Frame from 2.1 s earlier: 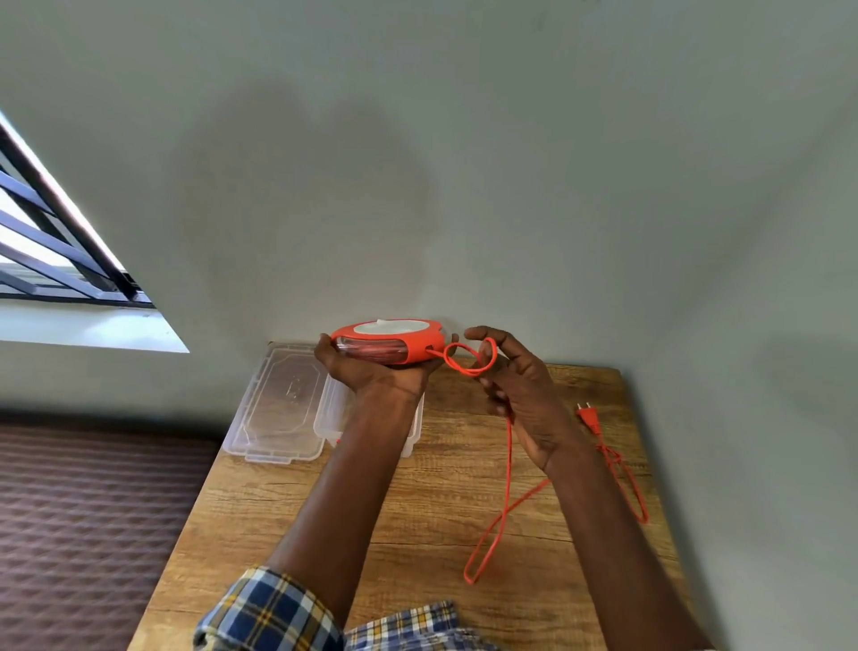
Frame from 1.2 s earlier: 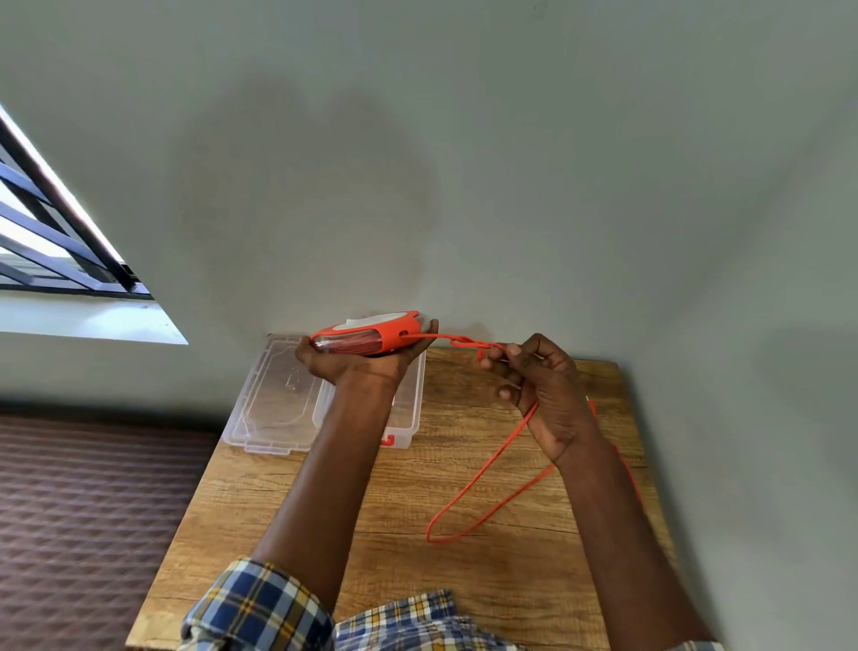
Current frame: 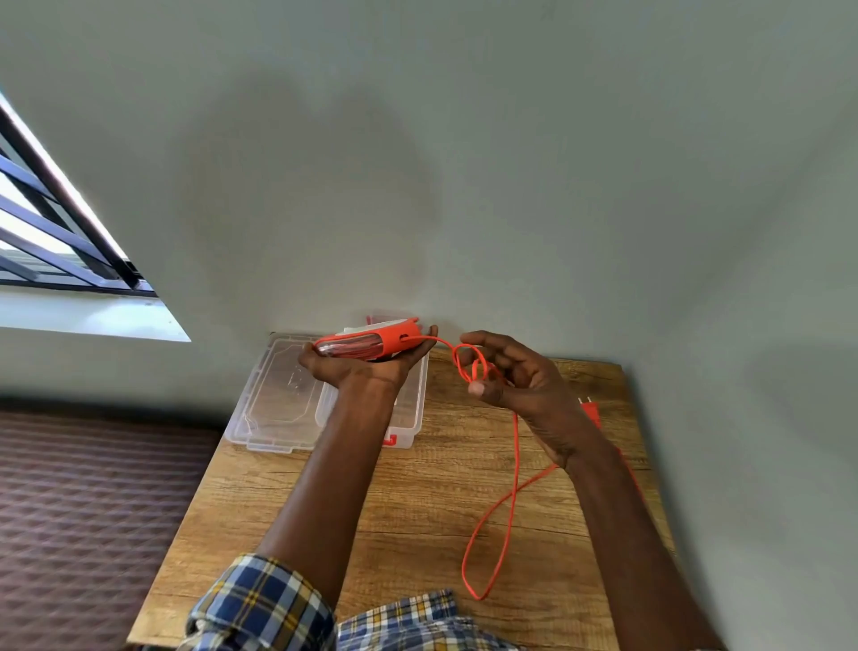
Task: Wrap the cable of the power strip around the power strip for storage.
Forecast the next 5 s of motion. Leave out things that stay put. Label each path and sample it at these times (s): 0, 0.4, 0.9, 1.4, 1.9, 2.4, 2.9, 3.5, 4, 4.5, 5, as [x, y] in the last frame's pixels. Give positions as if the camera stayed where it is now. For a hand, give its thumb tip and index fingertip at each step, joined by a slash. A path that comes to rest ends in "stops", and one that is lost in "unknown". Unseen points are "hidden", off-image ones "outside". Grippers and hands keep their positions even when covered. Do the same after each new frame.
orange and white round power strip reel with cable: [370, 340] [377, 335] [371, 335] [378, 329] [390, 311] [366, 296] [439, 330] [446, 338] [453, 341] [442, 354] [450, 344]
left hand: [313, 331]/[375, 315] [324, 321]/[387, 305] [321, 320]/[385, 306] [324, 317]/[390, 303] [340, 289]/[403, 279] [315, 278]/[382, 264] [425, 260]/[467, 294] [427, 270]/[471, 296] [441, 270]/[480, 299] [436, 284]/[473, 320] [440, 277]/[479, 308]
right hand: [470, 381]/[468, 334] [487, 365]/[499, 364] [527, 357]/[521, 363] [460, 377]/[451, 338] [481, 352]/[487, 306] [521, 373]/[525, 384] [479, 360]/[451, 332] [457, 366]/[460, 308] [451, 337]/[481, 304] [468, 383]/[443, 342] [452, 340]/[480, 309]

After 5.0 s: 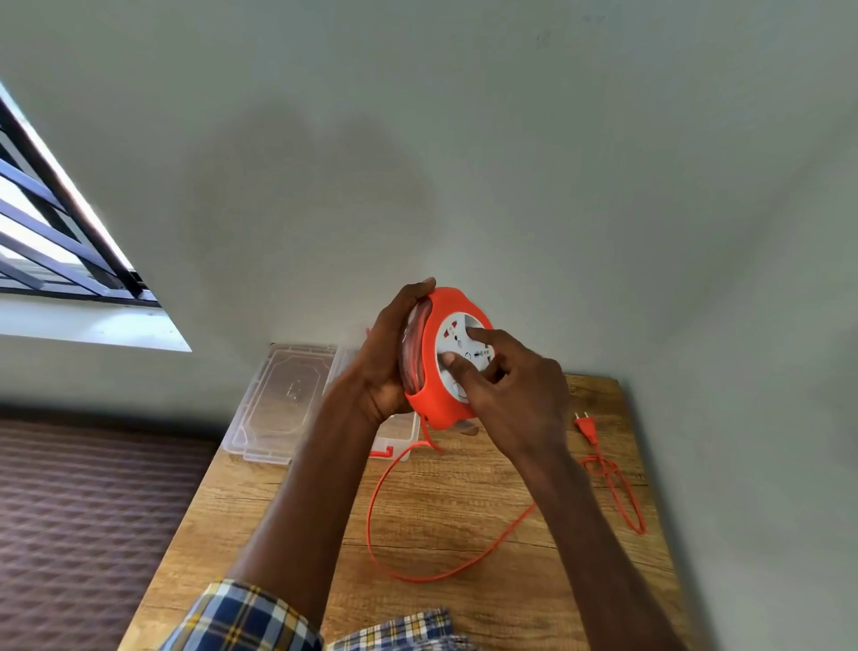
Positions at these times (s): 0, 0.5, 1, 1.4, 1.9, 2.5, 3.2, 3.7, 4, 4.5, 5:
orange and white round power strip reel with cable: [446, 356] [442, 363] [455, 349] [451, 355] [442, 353] [452, 354] [459, 343] [469, 336] [447, 337] [455, 344] [446, 339]
left hand: [438, 290]/[476, 321] [432, 295]/[468, 326] [443, 285]/[482, 313] [436, 284]/[484, 317] [418, 286]/[473, 319] [440, 294]/[482, 321] [441, 284]/[487, 307] [449, 282]/[492, 297] [427, 277]/[474, 299] [437, 286]/[475, 306] [432, 282]/[469, 303]
right hand: [448, 352]/[476, 322] [473, 388]/[444, 355] [454, 348]/[486, 331] [471, 357]/[463, 329] [455, 382]/[449, 324] [456, 344]/[480, 331] [453, 357]/[485, 307] [491, 319]/[503, 322] [464, 378]/[463, 327] [455, 367]/[480, 314] [448, 358]/[470, 307]

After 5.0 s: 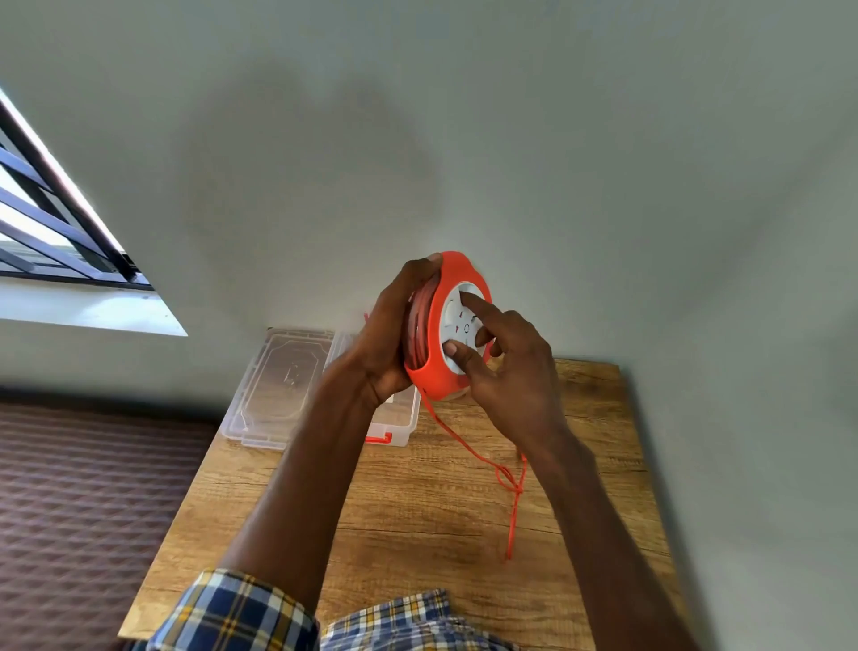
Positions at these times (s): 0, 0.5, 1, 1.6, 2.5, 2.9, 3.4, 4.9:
orange and white round power strip reel with cable: [446, 325] [469, 328] [462, 322] [444, 314] [454, 301] [380, 295] [330, 323] [363, 335]
left hand: [432, 266]/[470, 287] [475, 276]/[499, 299] [448, 263]/[490, 288] [426, 253]/[471, 275] [418, 258]/[468, 266] [330, 279]/[389, 256] [278, 312]/[334, 292] [318, 316]/[377, 303]
right hand: [448, 344]/[471, 292] [477, 322]/[495, 309] [480, 339]/[488, 295] [458, 342]/[472, 288] [491, 305]/[503, 296] [463, 352]/[463, 359] [511, 361]/[501, 351] [485, 389]/[478, 371]

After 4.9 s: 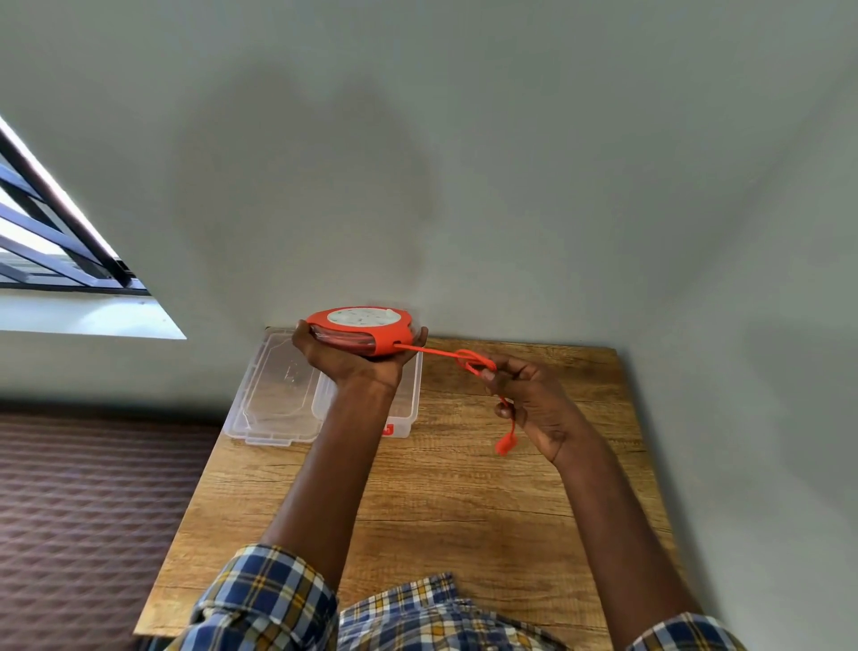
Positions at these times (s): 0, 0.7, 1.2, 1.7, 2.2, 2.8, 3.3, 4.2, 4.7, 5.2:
orange and white round power strip reel with cable: [359, 329] [359, 332] [353, 327] [345, 275] [354, 256] [431, 302] [449, 312] stops
left hand: [314, 312]/[372, 297] [313, 318]/[376, 300] [306, 313]/[365, 297] [287, 262]/[350, 241] [303, 240]/[365, 224] [399, 245]/[450, 263] [422, 254]/[468, 270] [424, 258]/[470, 280] stops
right hand: [482, 376]/[474, 360] [508, 348]/[500, 342] [537, 384]/[535, 347] [475, 355]/[473, 342] [555, 288]/[553, 304] [451, 329]/[434, 298] [453, 339]/[465, 279] [460, 341]/[454, 297] [444, 330]/[471, 281] [449, 331]/[472, 285]

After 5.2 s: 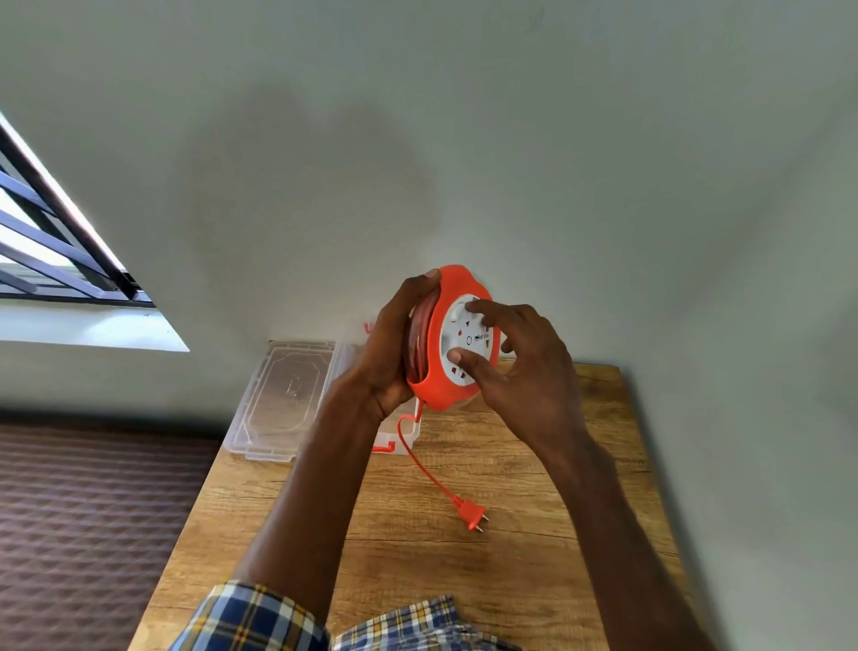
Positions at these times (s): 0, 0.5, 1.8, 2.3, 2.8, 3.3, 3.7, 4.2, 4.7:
orange and white round power strip reel with cable: [450, 337] [465, 324] [452, 327] [452, 333] [456, 340] [458, 337] [459, 342] [444, 338] [454, 404]
left hand: [430, 282]/[468, 298] [447, 277]/[475, 285] [422, 276]/[470, 290] [429, 273]/[477, 295] [438, 284]/[476, 302] [441, 280]/[483, 303] [445, 287]/[485, 307] [403, 299]/[454, 299] [427, 348]/[443, 362]
right hand: [453, 350]/[476, 305] [462, 330]/[498, 290] [445, 335]/[482, 287] [471, 359]/[467, 308] [454, 368]/[465, 315] [469, 342]/[487, 302] [464, 371]/[467, 318] [494, 355]/[528, 327] [483, 414]/[503, 373]

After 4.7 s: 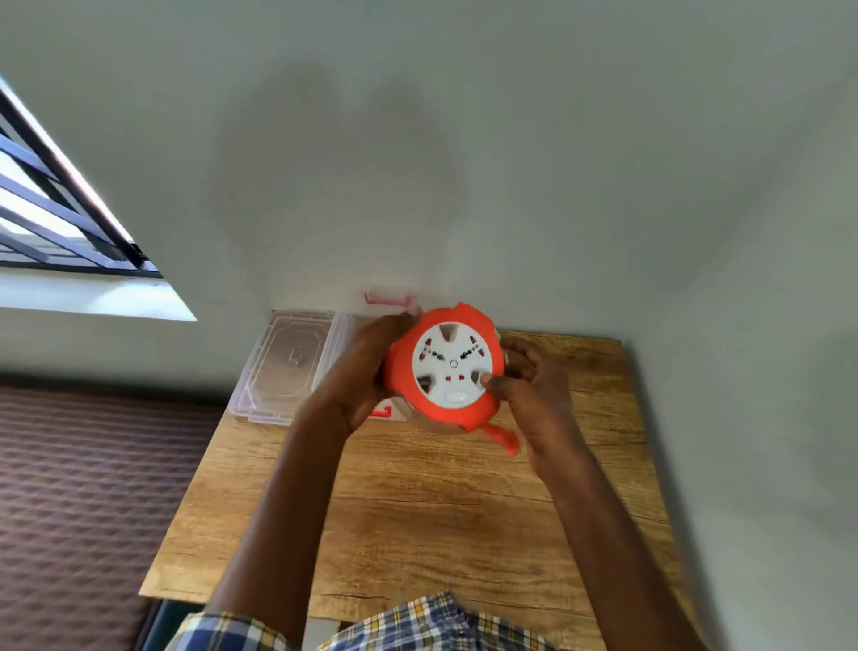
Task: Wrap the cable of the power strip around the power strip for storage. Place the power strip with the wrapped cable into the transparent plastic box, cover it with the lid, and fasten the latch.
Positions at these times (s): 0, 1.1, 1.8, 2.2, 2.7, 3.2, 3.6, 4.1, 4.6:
orange and white round power strip reel with cable: [446, 366] [375, 339] [365, 358] [368, 361] [368, 362] [374, 363] [409, 377] [465, 408] [453, 416]
transparent plastic box with red latches: [375, 362] [375, 362] [375, 362] [375, 362] [375, 362] [379, 357] [416, 369] [477, 404] [467, 411]
left hand: [419, 309]/[436, 324] [338, 350]/[331, 349] [335, 346]/[329, 325] [334, 344]/[327, 326] [332, 345]/[329, 348] [334, 391]/[330, 395] [350, 374]/[355, 360] [412, 349]/[413, 375] [395, 356]/[400, 380]
right hand: [475, 376]/[498, 338] [392, 326]/[408, 294] [385, 344]/[397, 324] [389, 346]/[391, 327] [397, 358]/[389, 338] [387, 310]/[388, 281] [471, 326]/[471, 313] [537, 411]/[561, 417] [522, 415]/[546, 422]

